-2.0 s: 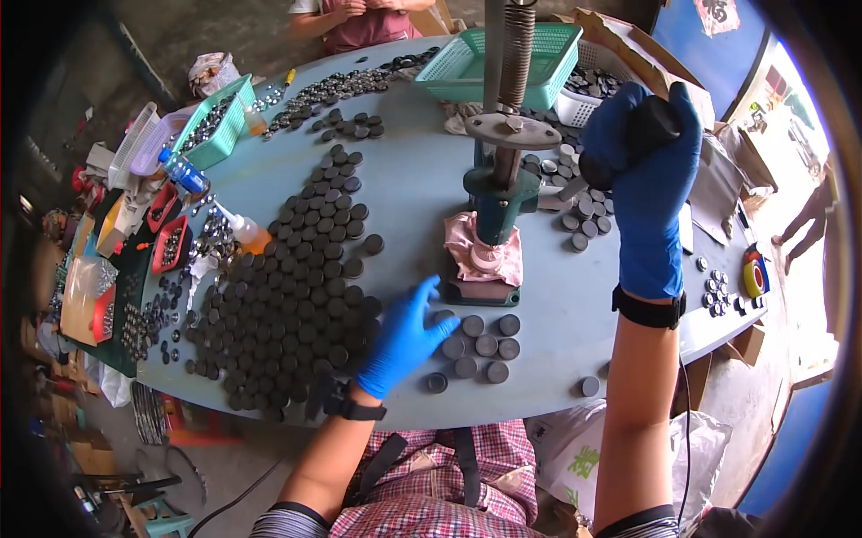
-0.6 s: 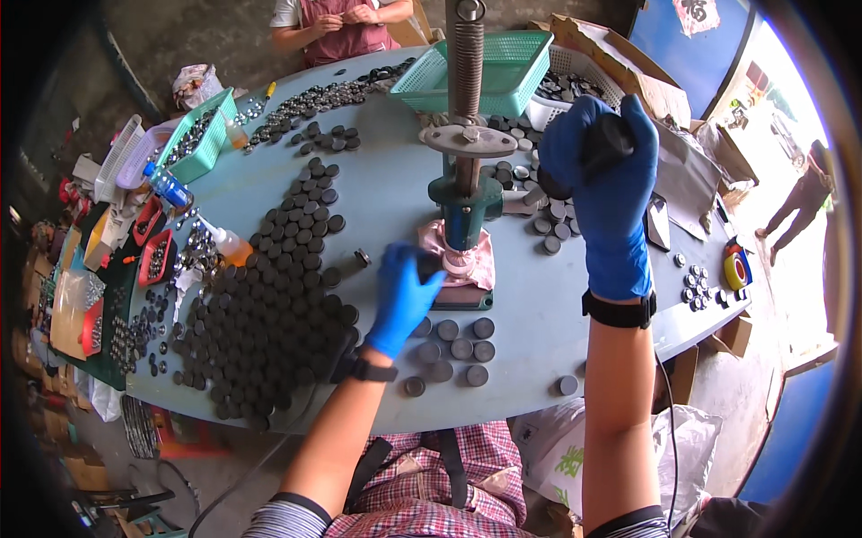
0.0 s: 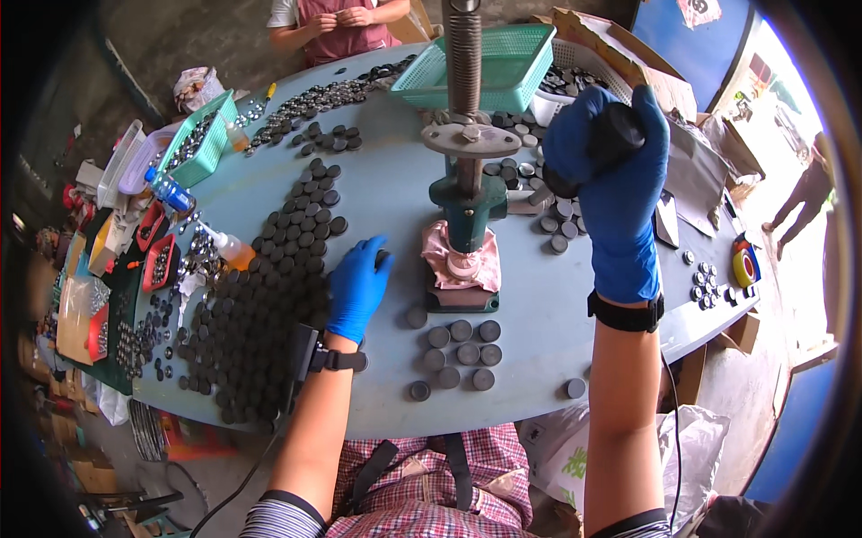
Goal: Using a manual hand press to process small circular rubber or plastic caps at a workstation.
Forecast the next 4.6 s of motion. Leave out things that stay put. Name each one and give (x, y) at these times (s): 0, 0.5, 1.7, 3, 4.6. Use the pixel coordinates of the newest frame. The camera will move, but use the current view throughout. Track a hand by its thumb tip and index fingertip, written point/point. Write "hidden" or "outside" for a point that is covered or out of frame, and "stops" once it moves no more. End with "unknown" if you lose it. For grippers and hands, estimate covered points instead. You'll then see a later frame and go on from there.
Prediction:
press lever with black grip: (603, 140) (576, 88) (564, 76) (612, 160) (582, 101)
dark round cap: (382, 257) (447, 263) (452, 259) (399, 279) (453, 264)
left hand: (376, 263)/(382, 243) (464, 272)/(456, 251) (475, 268)/(456, 222) (403, 288)/(395, 267) (469, 266)/(460, 234)
right hand: (648, 83)/(586, 108) (603, 30)/(553, 74) (581, 19)/(544, 54) (652, 108)/(579, 127) (614, 48)/(562, 87)

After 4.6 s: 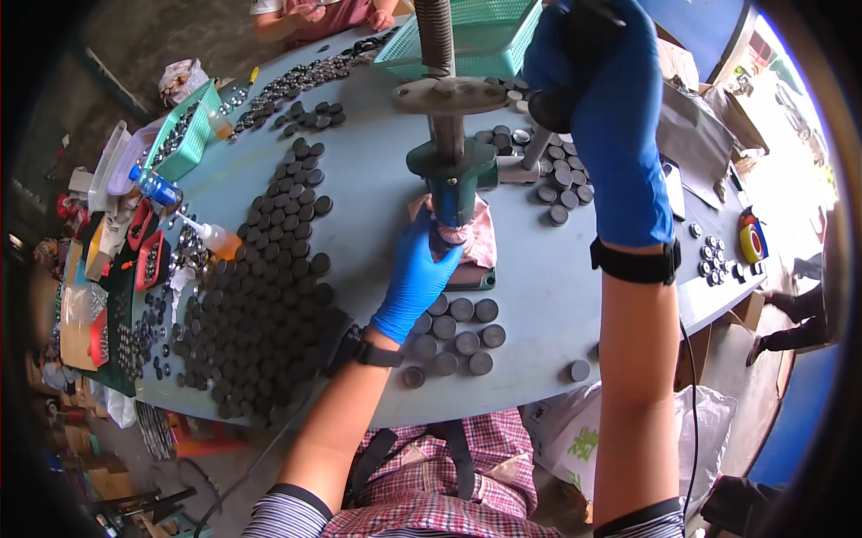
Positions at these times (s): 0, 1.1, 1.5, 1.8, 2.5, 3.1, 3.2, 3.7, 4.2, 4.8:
press lever with black grip: (576, 54) (553, 59) stops
dark round cap: (440, 243) (414, 325) (440, 384) (445, 403) (443, 408) (453, 413) (459, 401) (526, 370) (570, 345) (570, 345)
dark round cap: (486, 309) (486, 309) (486, 309) (486, 309) (486, 309) (486, 309) (486, 309) (486, 309) (488, 306) (477, 375)
left hand: (463, 243)/(452, 210) (417, 344)/(419, 296) (446, 396)/(445, 354) (446, 412)/(443, 370) (432, 409)/(440, 377) (441, 414)/(449, 390) (448, 406)/(458, 381) (455, 373)/(463, 339) (459, 372)/(464, 337) (467, 389)/(463, 352)
right hand: outside/(552, 39) (618, 179)/(594, 152) (462, 374)/(457, 354) (465, 387)/(438, 370) (454, 411)/(449, 372) (446, 428)/(460, 377) (453, 412)/(469, 364) (550, 354)/(557, 325) (492, 320)/(488, 295) (507, 367)/(481, 384)

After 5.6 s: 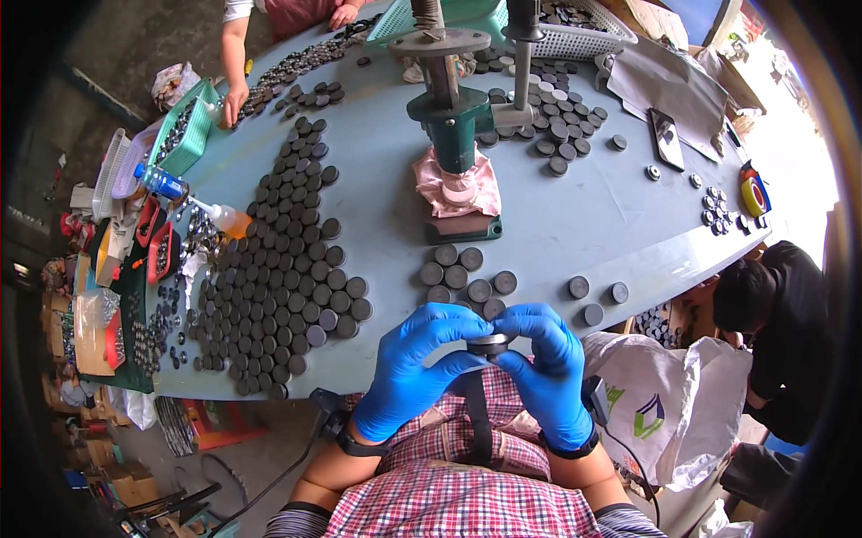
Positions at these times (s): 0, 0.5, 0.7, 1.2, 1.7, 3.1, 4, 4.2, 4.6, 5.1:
press lever with black grip: (523, 17) (523, 17) (523, 17) (523, 17) (523, 17) (548, 64) (539, 82) (535, 81) (565, 104) (518, 36)
dark round cap: (488, 344) (493, 361) (494, 366) (512, 356) (497, 344) (440, 194) (437, 194) (436, 195) (438, 194) (431, 231)
left hand: (487, 361)/(482, 328) (489, 372)/(491, 347) (492, 376)/(492, 357) (494, 379)/(505, 326) (486, 367)/(489, 316) (460, 199)/(444, 175) (454, 198)/(444, 179) (454, 198)/(444, 179) (459, 198)/(448, 178) (433, 248)/(418, 218)
right hand: (486, 354)/(497, 330) (480, 381)/(492, 351) (478, 384)/(487, 360) (516, 352)/(489, 336) (523, 368)/(500, 370) outside/(546, 22) (619, 2)/(561, 88) (609, 14)/(550, 91) (643, 57)/(563, 109) (581, 69)/(571, 63)

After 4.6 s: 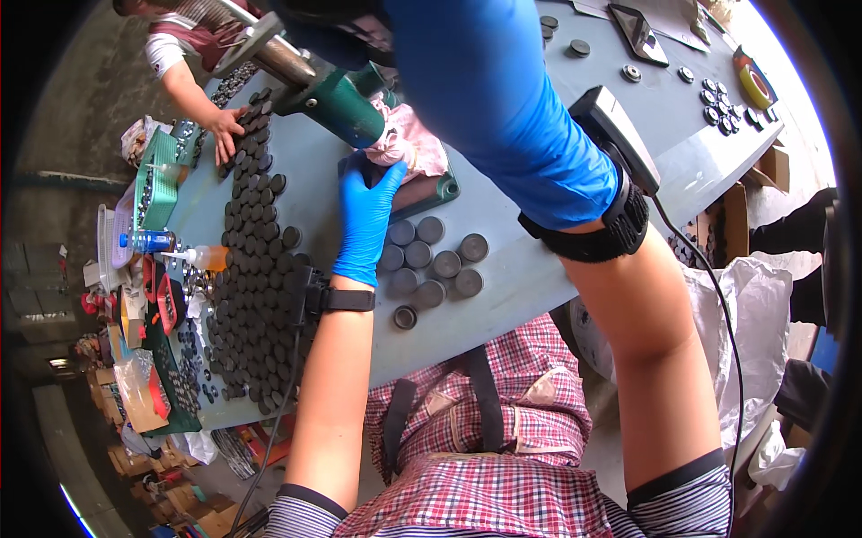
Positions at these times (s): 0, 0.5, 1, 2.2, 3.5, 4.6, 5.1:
press lever with black grip: (343, 24) outside hidden hidden hidden hidden hidden
dark round cap: (373, 172) (343, 226) (389, 351) (445, 121) stops
dark round cap: (473, 247) (473, 247) (473, 247) (473, 247) (441, 327) (440, 153) (440, 153)
dark round cap: (467, 282) (467, 282) (467, 282) (467, 282) hidden (472, 280) (445, 330)
left hand: (403, 166)/(389, 148) (379, 234)/(352, 207) (431, 338)/(420, 297) (427, 313)/(421, 280) (440, 338)/(421, 310) (442, 320)/(430, 282) (453, 341)/(438, 305)
right hand: outside/(301, 41) outside (450, 298)/(422, 305) (501, 186)/(485, 155) (506, 323)/(463, 319) (474, 297)/(474, 270) (492, 309)/(472, 334)

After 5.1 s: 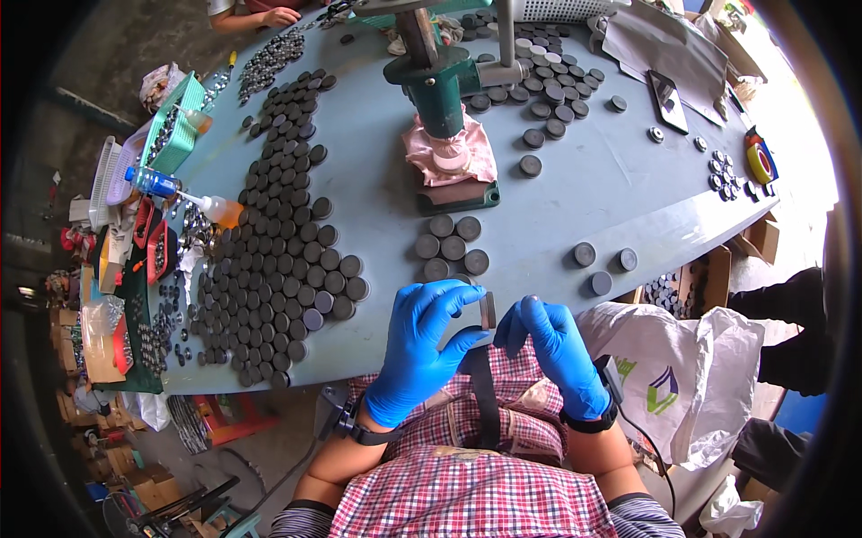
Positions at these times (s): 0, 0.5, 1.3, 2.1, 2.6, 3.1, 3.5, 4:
dark round cap: (488, 312) (524, 218) (509, 170) stops
dark round cap: (475, 261) (475, 261) (485, 301) (433, 270) (448, 282) (470, 324) (472, 337) (530, 190)
left hand: (478, 330)/(477, 291) (468, 315)/(470, 284) (472, 322)/(473, 278) (408, 281)/(442, 271) (426, 290)/(458, 280) (478, 341)/(474, 310) (481, 347)/(477, 322) (460, 303)/(457, 272)
right hand: (522, 304)/(494, 327) (517, 234)/(528, 201) (488, 322)/(482, 289) (502, 324)/(481, 319) (492, 309)/(477, 294) (480, 341)/(485, 318) (480, 355)/(487, 331) (539, 189)/(537, 181)

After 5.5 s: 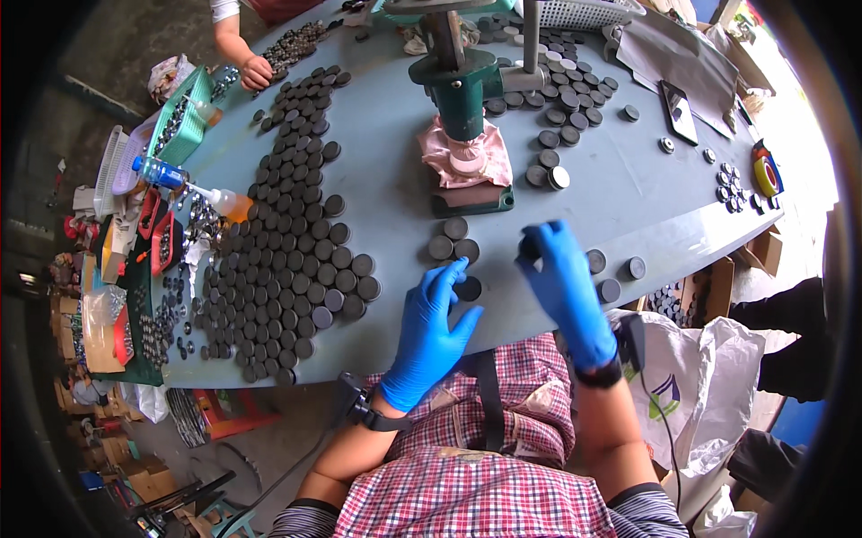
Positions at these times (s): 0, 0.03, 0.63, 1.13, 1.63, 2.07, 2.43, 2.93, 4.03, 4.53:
dark round cap: (531, 246) (540, 235) (555, 193) stops
dark round cap: (466, 250) (466, 250) (468, 267) (480, 306) (488, 322) (483, 348) (481, 361) (547, 203) (552, 191) (552, 191)
dark round cap: (467, 288) (467, 288) (467, 288) (467, 288) (467, 288) (467, 288) (467, 288) (470, 288) (472, 317) (477, 318)
left hand: (473, 312)/(470, 265) (469, 309)/(464, 262) (456, 301)/(450, 263) (472, 324)/(469, 283) (471, 330)/(472, 295) (479, 349)/(479, 323) (487, 365)/(481, 344) (468, 308)/(466, 266) (466, 337)/(462, 292) (468, 338)/(468, 294)
right hand: (525, 258)/(527, 236) (537, 241)/(540, 221) (472, 266)/(478, 258) (516, 334)/(496, 334) (490, 327)/(474, 316) (487, 352)/(495, 328) (480, 366)/(490, 346) (554, 194)/(560, 191) (507, 317)/(492, 305) (492, 329)/(479, 316)

